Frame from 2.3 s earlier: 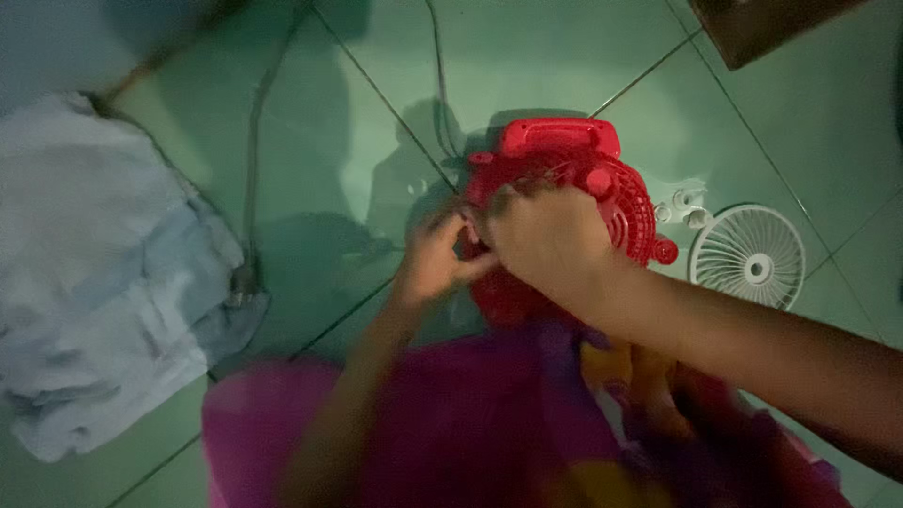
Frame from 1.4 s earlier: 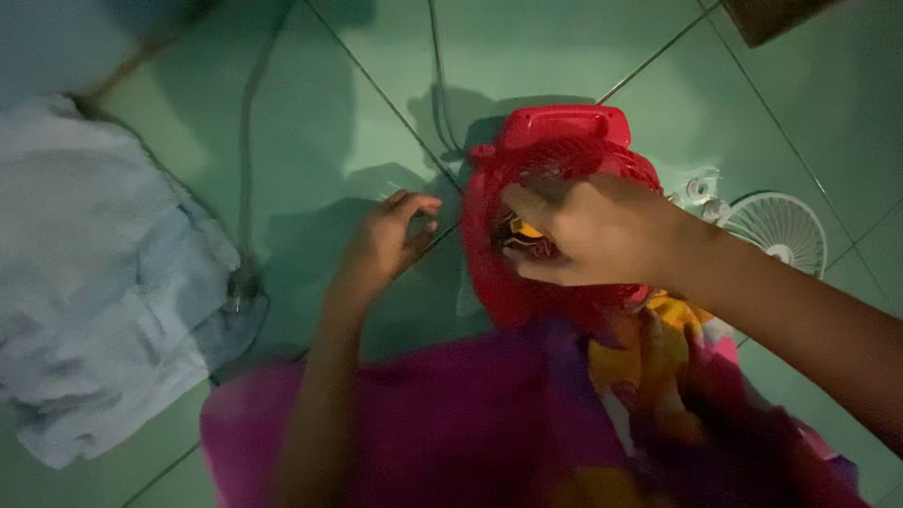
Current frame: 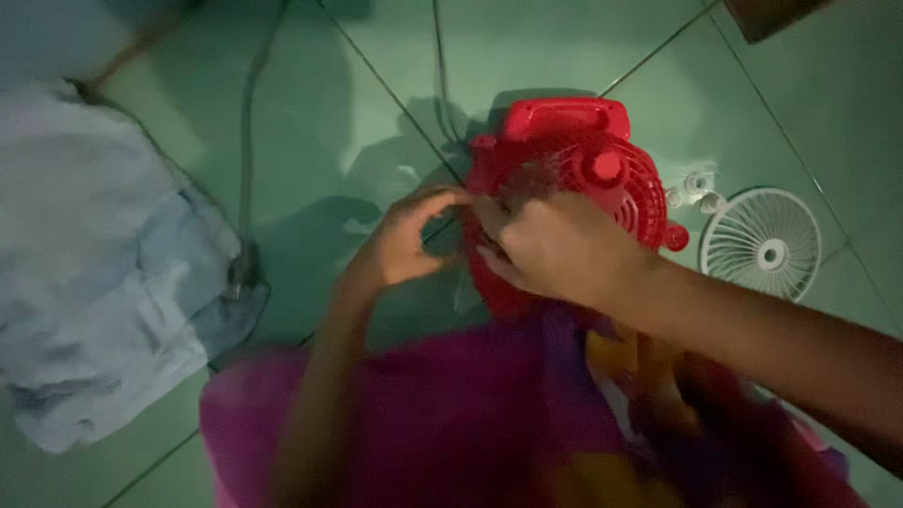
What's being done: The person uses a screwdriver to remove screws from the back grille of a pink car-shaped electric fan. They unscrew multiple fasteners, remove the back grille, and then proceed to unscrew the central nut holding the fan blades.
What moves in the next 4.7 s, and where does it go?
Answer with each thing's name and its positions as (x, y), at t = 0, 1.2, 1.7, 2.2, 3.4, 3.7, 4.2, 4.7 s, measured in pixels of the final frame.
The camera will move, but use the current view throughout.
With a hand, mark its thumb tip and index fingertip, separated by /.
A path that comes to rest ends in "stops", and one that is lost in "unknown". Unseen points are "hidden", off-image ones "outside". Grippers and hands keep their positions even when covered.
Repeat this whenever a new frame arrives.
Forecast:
red electric fan: (567, 209) (561, 227) (559, 226) (560, 227) (558, 230) (563, 220) stops
black and yellow screwdriver: (487, 237) (489, 232) (490, 231) (466, 195) (482, 229) (461, 205) (484, 225) (483, 217)
left hand: (464, 257)/(474, 199) (513, 231)/(483, 212) (503, 248)/(488, 221) (496, 212)/(459, 187) (502, 233)/(486, 205) (485, 219)/(465, 203) (495, 236)/(469, 216) (500, 219)/(475, 208)
right hand: (487, 250)/(486, 199) (532, 229)/(514, 218) (509, 249)/(517, 222) (474, 203)/(480, 162) (508, 227)/(495, 201) (492, 226)/(503, 211) (502, 234)/(500, 206) (470, 206)/(519, 209)

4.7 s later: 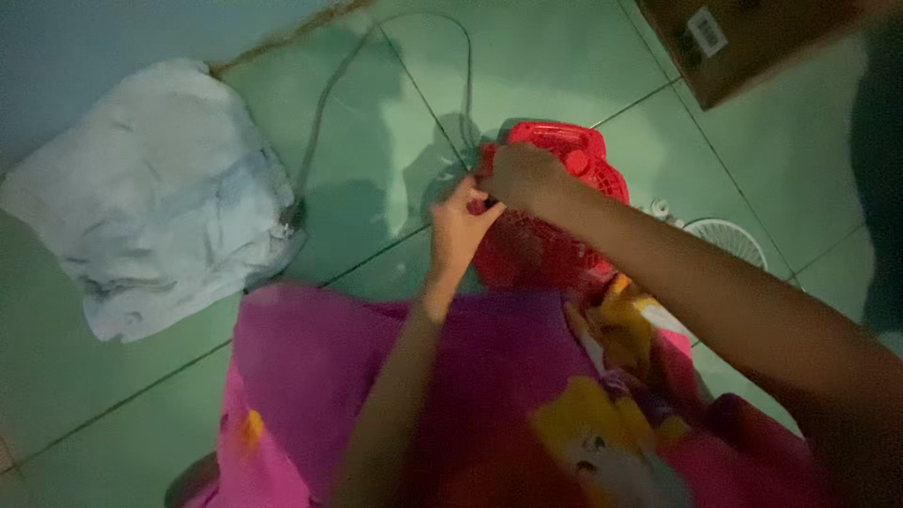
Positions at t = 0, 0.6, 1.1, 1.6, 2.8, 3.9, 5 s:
red electric fan: (550, 209) (562, 205) (558, 211) (566, 205) (565, 203) (570, 195) (570, 184)
black and yellow screwdriver: (487, 199) (489, 197) (478, 206) (489, 190) (499, 186) (537, 179) (712, 230)
left hand: (501, 206)/(482, 196) (503, 214)/(495, 194) (508, 209)/(485, 191) (520, 207)/(493, 183) (523, 204)/(495, 192) (529, 212)/(522, 176) (639, 180)/(631, 171)
right hand: (478, 187)/(517, 197) (507, 201)/(516, 187) (501, 212)/(489, 194) (497, 207)/(526, 200) (518, 194)/(524, 188) (530, 202)/(539, 176) (706, 239)/(725, 231)

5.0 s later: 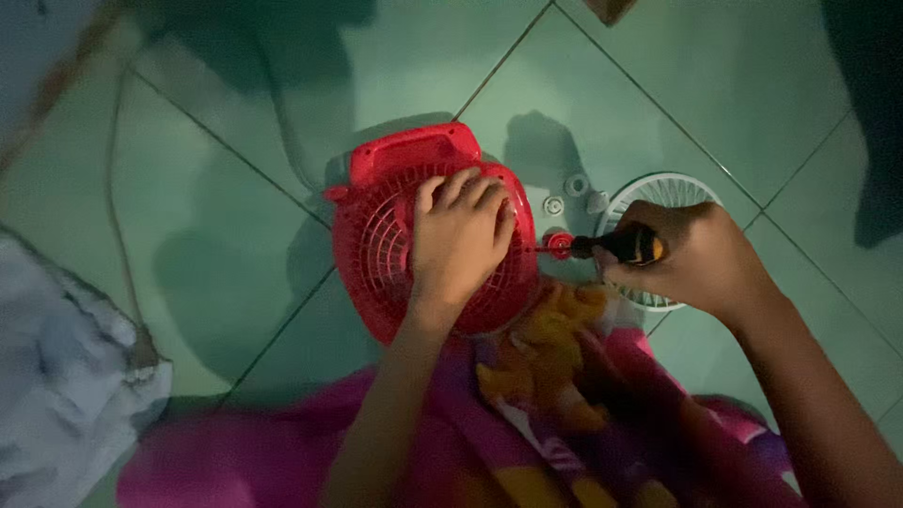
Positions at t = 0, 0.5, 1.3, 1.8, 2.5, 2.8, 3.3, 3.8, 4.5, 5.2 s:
red electric fan: (430, 237) (428, 241) (428, 243) (424, 245) (422, 254) (433, 252) (423, 248) (429, 246) (424, 239) (415, 237)
black and yellow screwdriver: (610, 247) (584, 254) (566, 248) (544, 260) (549, 230) (549, 236) (548, 224) (549, 226) (535, 231) (537, 235)
left hand: (508, 207)/(499, 192) (510, 201)/(497, 192) (510, 202)/(498, 185) (571, 285)/(537, 219) (550, 237)/(529, 209) (567, 258)/(538, 221) (560, 247)/(532, 197) (557, 247)/(545, 208) (558, 244)/(541, 219) (550, 237)/(537, 228)
right hand: (605, 263)/(626, 242) (577, 273)/(605, 242) (539, 264)/(584, 241) (545, 261)/(555, 222) (575, 237)/(572, 217) (561, 270)/(557, 219) (566, 255)/(572, 248) (570, 251)/(574, 220) (573, 249)/(545, 217) (583, 249)/(547, 230)

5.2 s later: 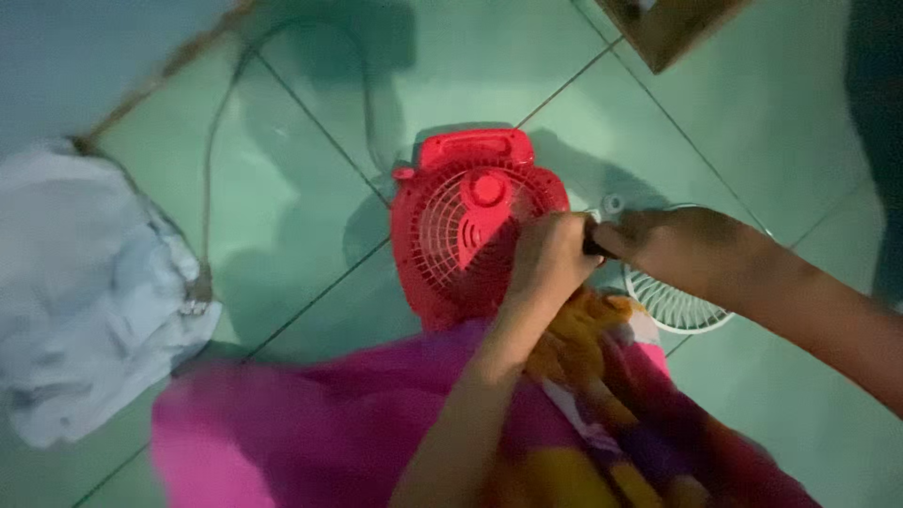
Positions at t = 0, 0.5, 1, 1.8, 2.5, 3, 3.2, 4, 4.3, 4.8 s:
black and yellow screwdriver: (595, 238) (593, 241) (595, 239) (603, 237) (604, 230) (623, 238) (620, 233) (614, 238) (616, 244) (606, 237)
left hand: (603, 246)/(590, 236) (606, 256)/(589, 216) (617, 260)/(585, 207) (610, 248)/(590, 219) (607, 246)/(588, 219) (614, 250)/(606, 211) (615, 249)/(592, 206) (624, 246)/(601, 221) (609, 257)/(599, 214) (613, 251)/(587, 221)
right hand: (637, 257)/(606, 236) (609, 241)/(616, 223) (593, 243)/(614, 217) (612, 249)/(615, 245) (619, 247)/(631, 218) (638, 260)/(637, 222) (617, 243)/(652, 242) (642, 236)/(614, 219) (644, 257)/(640, 227) (626, 258)/(619, 211)

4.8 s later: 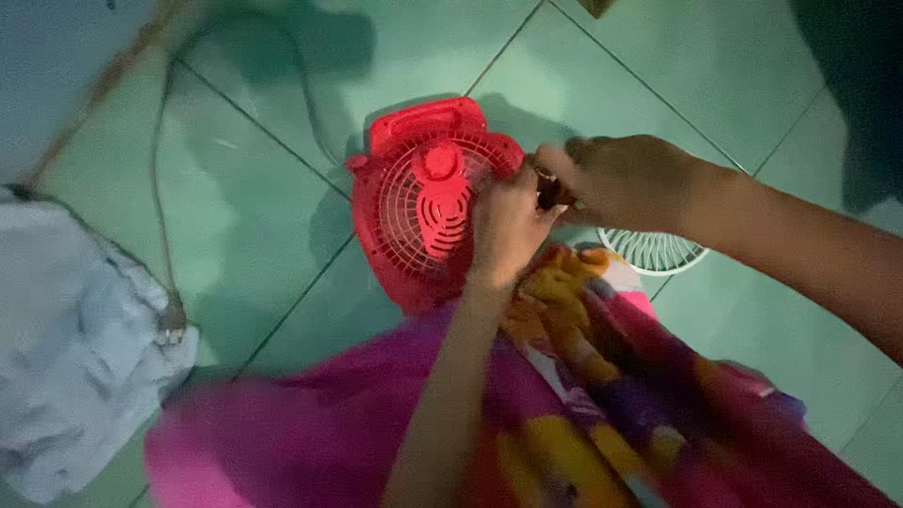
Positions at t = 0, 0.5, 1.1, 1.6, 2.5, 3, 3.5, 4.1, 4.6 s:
red electric fan: (436, 203) (439, 204) (446, 208) (450, 208) (459, 203) (447, 215) (457, 205) (469, 204) (460, 200)
black and yellow screwdriver: (552, 190) (557, 195) (557, 199) (543, 210) (529, 179) (515, 195) (548, 208) (552, 182) (715, 177)
left hand: (567, 204)/(535, 179) (571, 206)/(551, 176) (571, 216)/(547, 180) (559, 234)/(552, 196) (539, 222)/(532, 167) (529, 217)/(522, 201) (532, 212)/(532, 150) (519, 199)/(525, 148) (555, 209)/(562, 198)
right hand: (575, 208)/(561, 163) (567, 200)/(561, 188) (576, 206)/(568, 186) (552, 232)/(564, 200) (567, 209)/(561, 200) (554, 213)/(522, 197) (542, 217)/(580, 209) (538, 203)/(574, 187) (760, 152)/(750, 196)

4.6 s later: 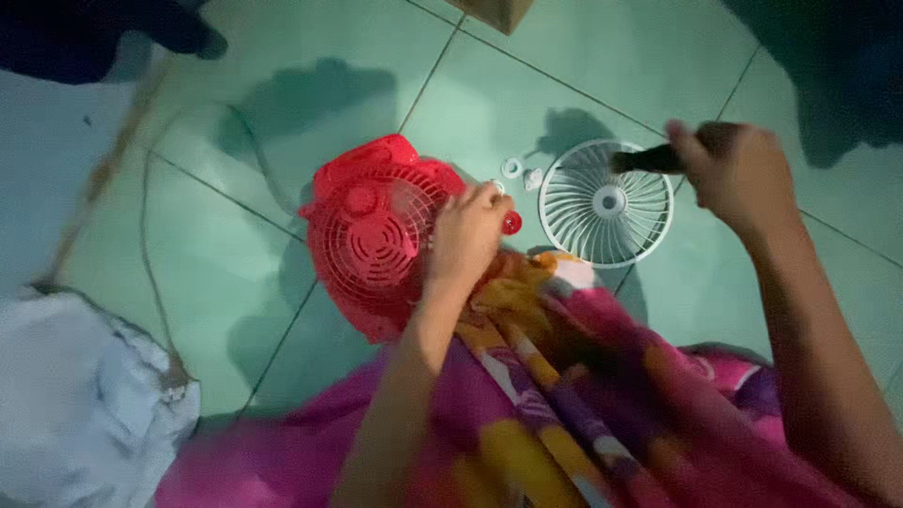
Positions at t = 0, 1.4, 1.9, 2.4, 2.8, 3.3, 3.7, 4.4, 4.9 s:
red electric fan: (384, 234) (390, 229) (390, 229) (390, 229) (390, 229) (390, 229) (390, 229) (365, 202) (365, 197)
black and yellow screwdriver: (642, 161) (638, 192) (640, 193) (638, 196) (636, 200) (597, 212) (575, 205) (568, 255) (531, 261)
left hand: (496, 219)/(502, 207) (505, 226)/(514, 220) (516, 225)/(518, 217) (519, 214)/(525, 196) (514, 249)/(493, 235) (429, 283)/(413, 274) (457, 306)/(426, 253) (436, 244)/(431, 197) (450, 251)/(410, 217)
right hand: (675, 129)/(685, 173) (684, 171)/(672, 208) (681, 173)/(670, 209) (682, 177)/(670, 211) (678, 180)/(667, 216) (638, 191)/(629, 219) (584, 236)/(587, 230) (550, 260)/(549, 272) (510, 268)/(497, 260)

